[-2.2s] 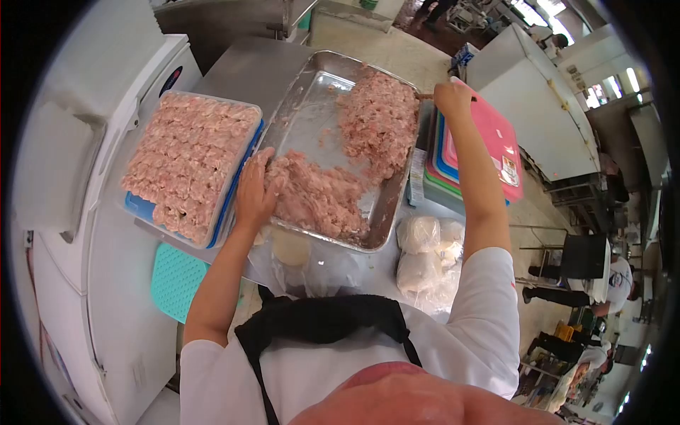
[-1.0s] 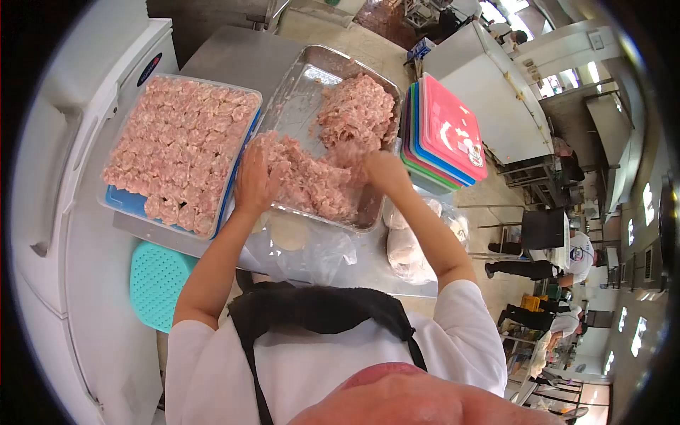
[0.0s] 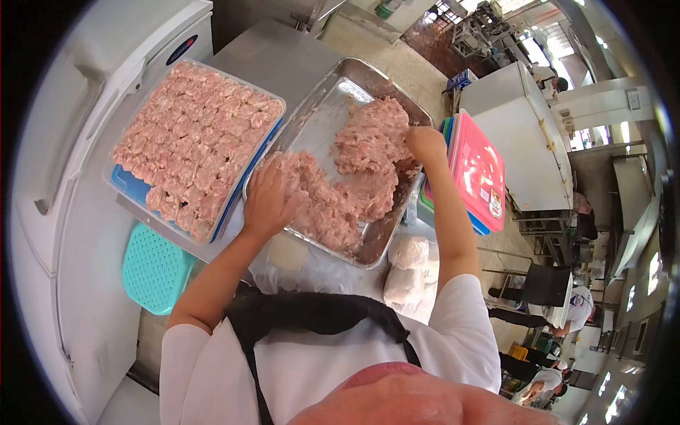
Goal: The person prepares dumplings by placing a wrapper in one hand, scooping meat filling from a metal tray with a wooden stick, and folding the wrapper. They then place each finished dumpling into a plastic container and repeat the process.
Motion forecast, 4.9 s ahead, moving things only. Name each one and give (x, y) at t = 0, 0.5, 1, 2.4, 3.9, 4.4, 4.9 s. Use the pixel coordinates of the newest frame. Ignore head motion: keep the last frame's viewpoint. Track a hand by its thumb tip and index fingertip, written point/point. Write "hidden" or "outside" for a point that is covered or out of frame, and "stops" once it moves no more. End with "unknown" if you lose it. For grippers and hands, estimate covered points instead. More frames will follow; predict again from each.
wooden stick: hidden hidden hidden (379, 202) hidden hidden (398, 174)
ground meat filling: (351, 178) (322, 198) (321, 210) (340, 199) (337, 217) (325, 216) (336, 217)
left hand: (298, 192)/(288, 156) (289, 191)/(280, 154) (297, 171)/(288, 141) (297, 189)/(290, 152) (296, 179)/(286, 147) (289, 175)/(285, 147) (282, 177)/(285, 149)
right hand: (411, 137)/(415, 141) (360, 170)/(366, 173) (371, 223)/(377, 222) (380, 202)/(385, 205) (373, 250)/(381, 255) (360, 221)/(363, 222) (410, 177)/(414, 183)

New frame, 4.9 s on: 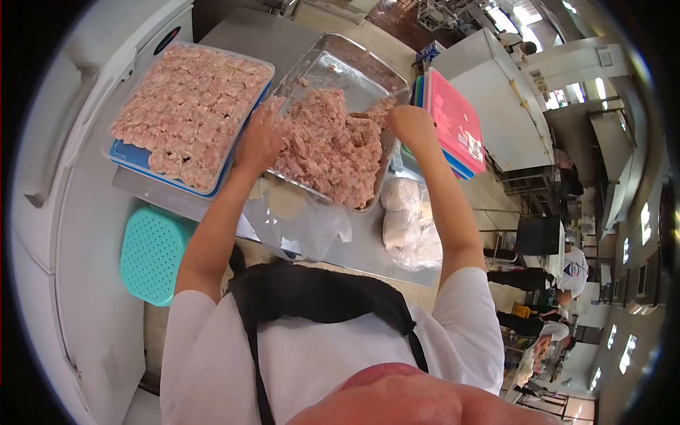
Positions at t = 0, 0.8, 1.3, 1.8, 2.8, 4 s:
wooden stick: (380, 117) (340, 98) (341, 126) (325, 96) (381, 54) (365, 132)
right hand: (391, 118)/(395, 123) (363, 98)/(367, 100) (357, 126)/(362, 126) (340, 107)/(332, 102) (396, 59)/(385, 54) (378, 137)/(381, 139)

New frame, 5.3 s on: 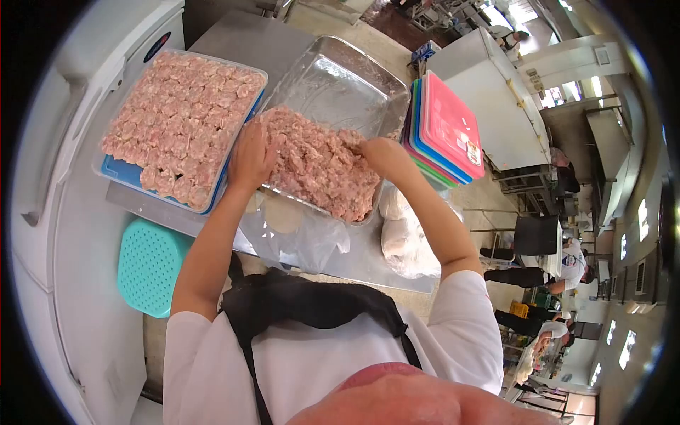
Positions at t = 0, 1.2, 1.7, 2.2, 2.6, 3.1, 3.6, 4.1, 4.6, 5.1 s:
wooden stick: (357, 148) (399, 115) (392, 171) (367, 160) (376, 178) (383, 148) (370, 154) (361, 176) (372, 185) (396, 189)
left hand: (280, 138)/(268, 115) (278, 136)/(269, 112) (280, 140)/(264, 119) (272, 140)/(261, 119) (273, 141)/(267, 115) (275, 152)/(274, 126) (290, 234)/(293, 221) (292, 222)/(289, 217) (316, 223)/(315, 216) (304, 194)/(309, 195)
right hand: (369, 154)/(371, 156) (408, 118)/(407, 118) (412, 174)/(415, 176) (386, 169)/(390, 170) (378, 180)/(388, 182) (406, 141)/(414, 142) (400, 171)/(401, 172) (366, 179)/(378, 180) (378, 192)/(385, 190) (416, 194)/(421, 192)

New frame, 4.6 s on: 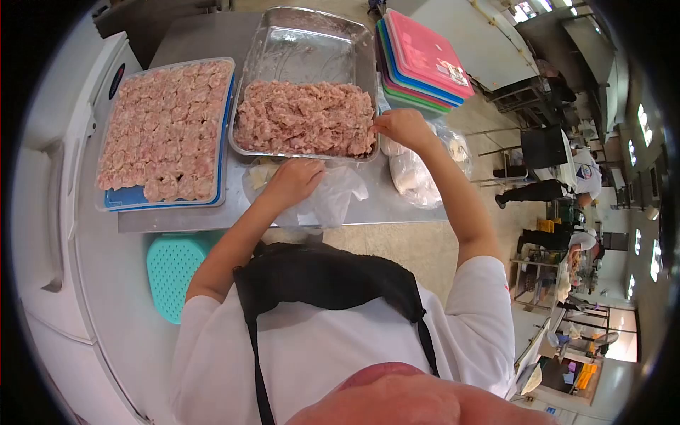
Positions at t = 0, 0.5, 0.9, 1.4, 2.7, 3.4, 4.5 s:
wooden stick: (365, 126) (389, 122) (394, 128) (382, 149) (383, 155) (350, 120) (400, 126)
round dumpling wrapper: hidden (320, 161) (297, 190) (316, 191) (274, 112) (299, 111) (356, 121)
ground meat filling: (306, 119) (320, 118) stops
left hand: (323, 176)/(320, 170) (302, 151)/(308, 152) (302, 189)/(297, 185) (315, 185)/(309, 183) (259, 104)/(266, 94) (265, 97)/(295, 84) (380, 130)/(364, 114)
right hand: (373, 131)/(380, 127) (410, 121)/(414, 118) (403, 130)/(406, 126) (389, 154)/(394, 153) (379, 135)/(368, 147) (376, 140)/(376, 133) (415, 126)/(417, 141)

